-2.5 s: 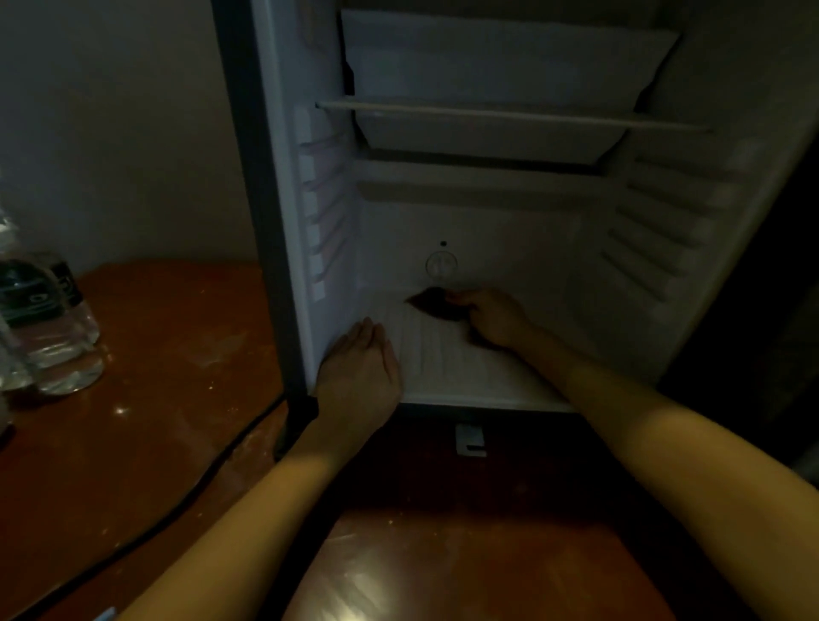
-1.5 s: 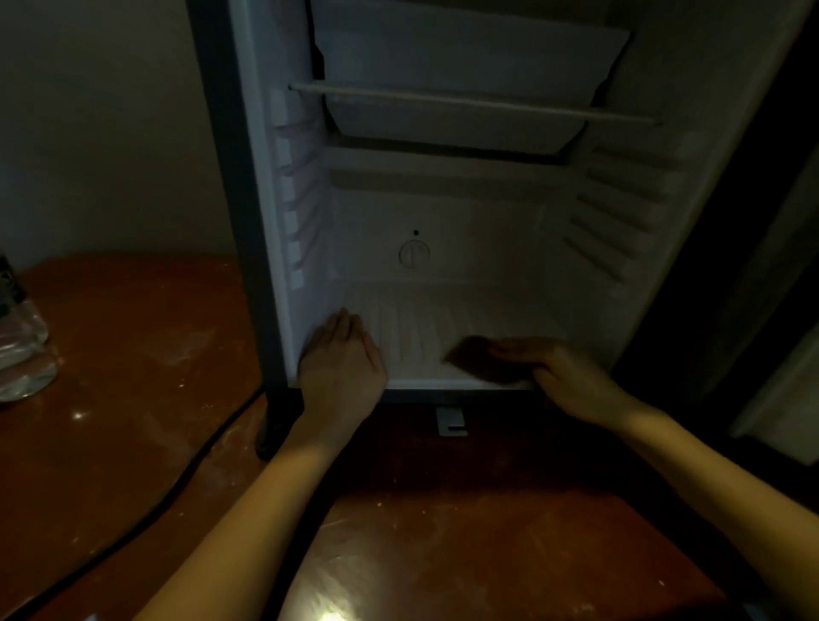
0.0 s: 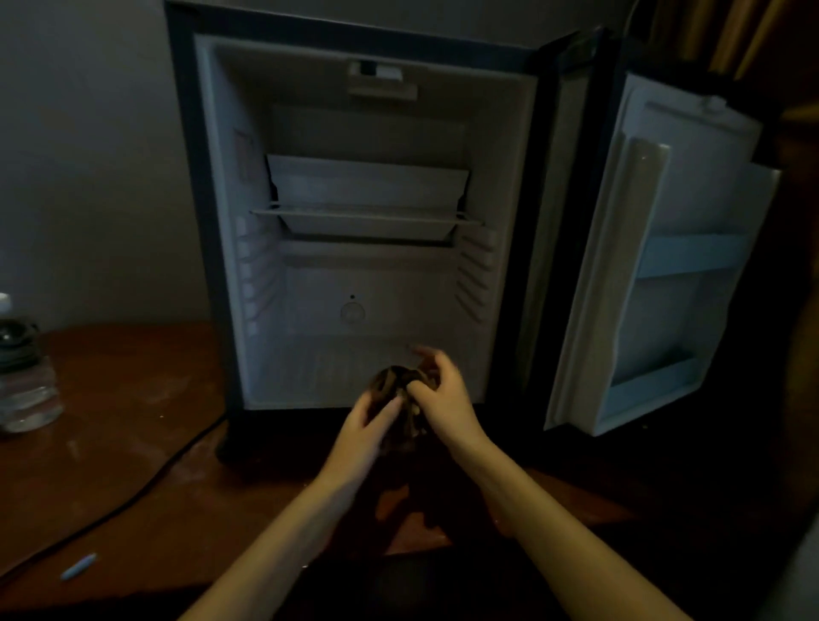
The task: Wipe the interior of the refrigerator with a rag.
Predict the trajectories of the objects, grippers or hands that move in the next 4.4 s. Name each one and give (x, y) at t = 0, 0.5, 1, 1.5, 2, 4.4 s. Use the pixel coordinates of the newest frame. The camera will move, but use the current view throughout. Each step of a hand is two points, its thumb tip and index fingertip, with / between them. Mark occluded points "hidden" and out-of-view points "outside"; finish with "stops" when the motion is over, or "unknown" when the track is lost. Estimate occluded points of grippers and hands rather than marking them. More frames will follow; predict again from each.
dark brown rag: (399, 403) (363, 411) (431, 324) (452, 347) (439, 316) (461, 363)
left hand: (402, 400)/(408, 386) (354, 391)/(353, 370) (420, 314)/(419, 302) (454, 345)/(458, 359) (433, 302)/(438, 302) (459, 359)/(463, 366)
right hand: (409, 384)/(407, 351) (381, 380)/(380, 374) (461, 343)/(488, 310) (475, 347)/(496, 315) (472, 346)/(489, 313) (478, 351)/(504, 315)

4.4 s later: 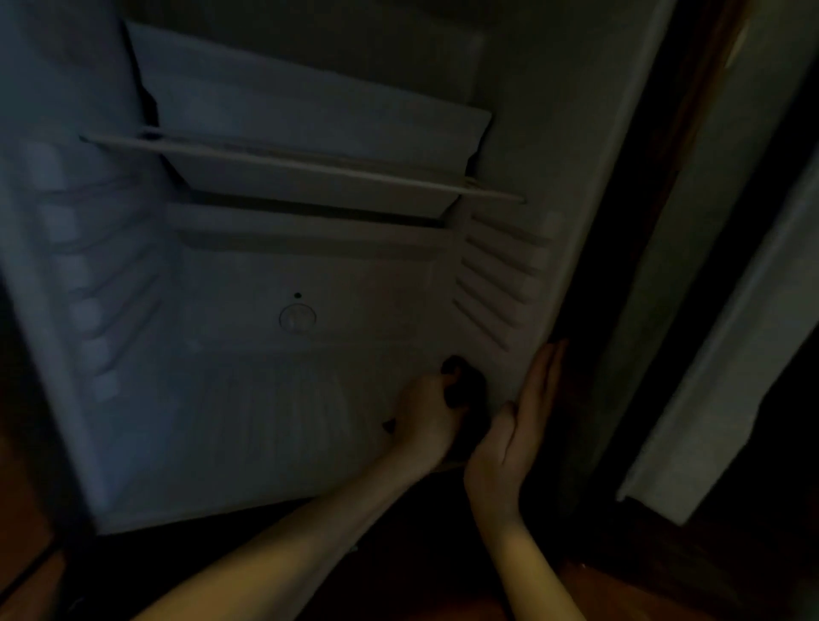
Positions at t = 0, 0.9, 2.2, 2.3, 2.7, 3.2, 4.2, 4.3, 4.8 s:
dark brown rag: (466, 399) (470, 344) (465, 349) (493, 373) (478, 368) (504, 379) (489, 341) (476, 326) (458, 343)
left hand: (464, 393)/(469, 403) (460, 321)/(470, 324) (455, 309)/(453, 323) (478, 349)/(485, 352) (470, 332)/(475, 332) (491, 366)/(505, 365) (467, 329)/(484, 307) (457, 309)/(467, 299) (479, 348)/(481, 370)
right hand: (517, 402)/(560, 348) (505, 427)/(543, 372) (493, 444)/(542, 374) (490, 421)/(546, 374) (491, 434)/(549, 372) (491, 418)/(533, 371) (485, 441)/(543, 375) (485, 450)/(539, 376) (483, 429)/(543, 372)

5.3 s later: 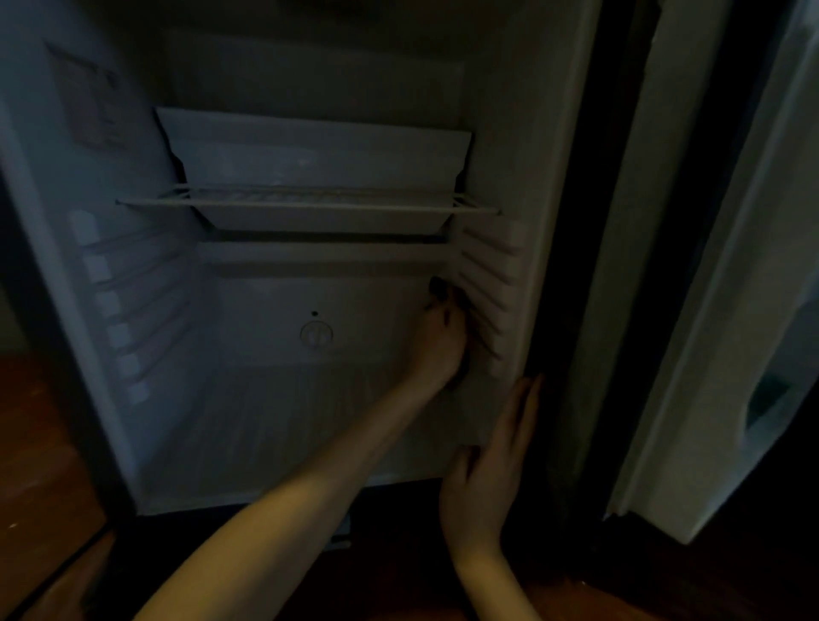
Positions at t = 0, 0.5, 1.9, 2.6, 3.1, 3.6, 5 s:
dark brown rag: (448, 320) (450, 318) hidden hidden (449, 291) (456, 287) (500, 274)
left hand: (453, 304)/(463, 308) (458, 296)/(455, 291) unknown

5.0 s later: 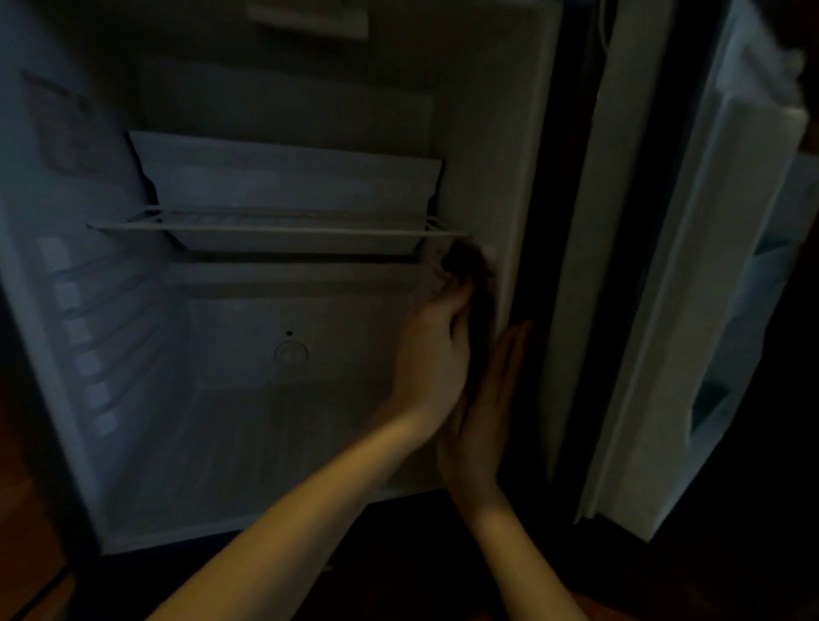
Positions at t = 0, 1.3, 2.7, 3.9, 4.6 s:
dark brown rag: (472, 294) (478, 284) (451, 398) (311, 241) (127, 304)
left hand: (460, 308)/(479, 280) (470, 312)/(483, 270) (452, 420)/(477, 390) (58, 273)/(34, 171) outside
right hand: (468, 368)/(515, 330) (482, 317)/(511, 275) (465, 520)/(436, 499) (324, 251)/(313, 218) (118, 301)/(110, 237)

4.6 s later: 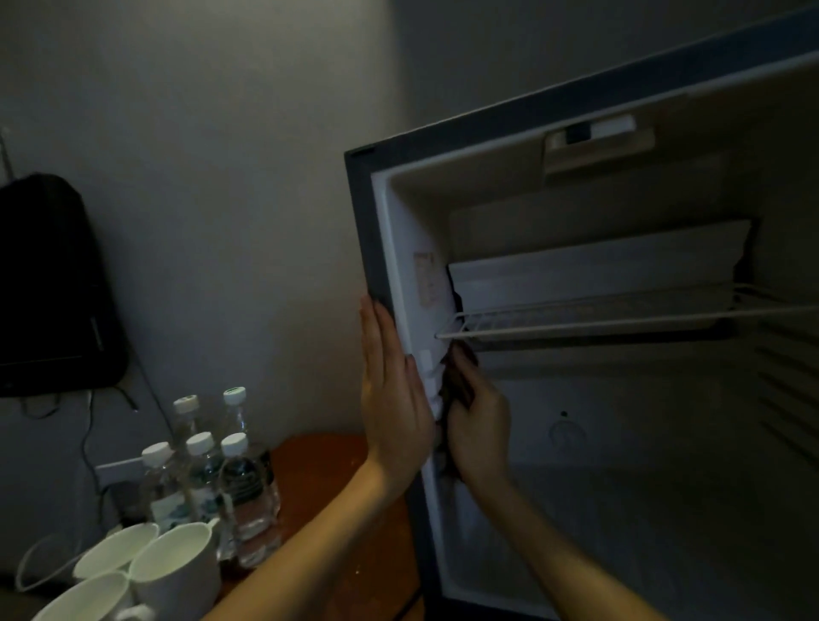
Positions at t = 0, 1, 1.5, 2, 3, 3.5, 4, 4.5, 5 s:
dark brown rag: (456, 391) (464, 378) (459, 432) (465, 423) (467, 416) (491, 427) (479, 465) (476, 499) (483, 439)
left hand: (400, 350)/(367, 305) (410, 370)/(373, 332) (415, 390)/(380, 352) (413, 391)/(382, 350) (414, 393)/(385, 352) (409, 392)/(378, 354) (415, 394)/(380, 354) (412, 394)/(385, 353) (413, 398)/(387, 356)
right hand: (450, 388)/(446, 343) (469, 371)/(460, 353) (466, 408)/(455, 381) (468, 399)/(456, 382) (473, 434)/(466, 420) (472, 400)/(462, 387) (452, 409)/(481, 413) (447, 430)/(478, 445) (482, 397)/(491, 404)

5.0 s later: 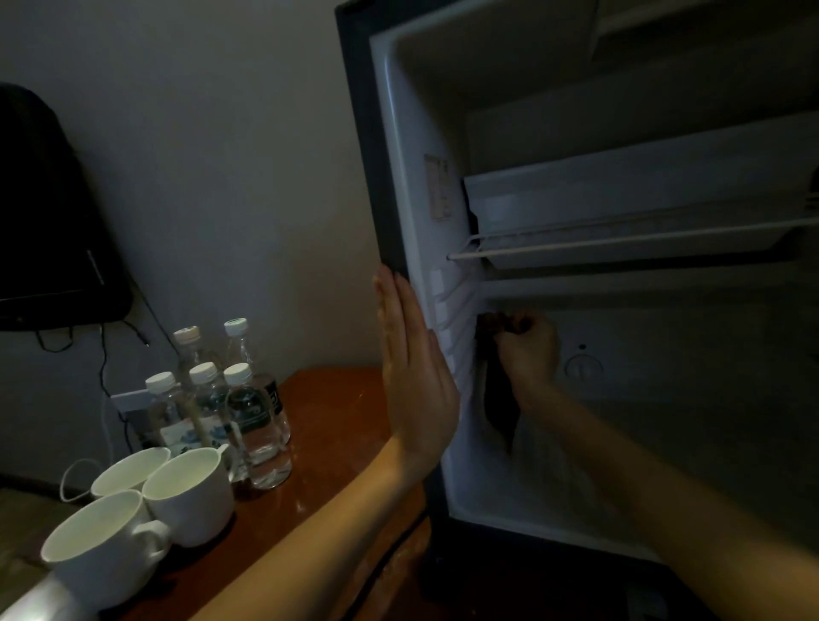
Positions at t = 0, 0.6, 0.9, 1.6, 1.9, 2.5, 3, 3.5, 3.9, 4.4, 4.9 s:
dark brown rag: (496, 371) (498, 343) (481, 444) (486, 402) (482, 420) (499, 312) (551, 358) (512, 349) (701, 359) (512, 368) (747, 362)
left hand: (423, 323)/(393, 277) (423, 324)/(395, 278) (420, 328)/(396, 280) (421, 327)/(385, 286) (417, 327)/(385, 285) (425, 328)/(391, 285) (532, 445)/(535, 403) (540, 433)/(518, 398) (538, 436)/(516, 404) (537, 432)/(501, 390) (534, 435)/(504, 400)
right hand: (496, 328)/(506, 334) (499, 326)/(503, 327) (482, 415)/(500, 423) (485, 397)/(487, 369) (483, 418)/(487, 391) (473, 313)/(469, 282) (550, 375)/(532, 354) (505, 331)/(514, 339) (710, 370)/(689, 346) (506, 365)/(506, 363) (719, 339)/(719, 303)

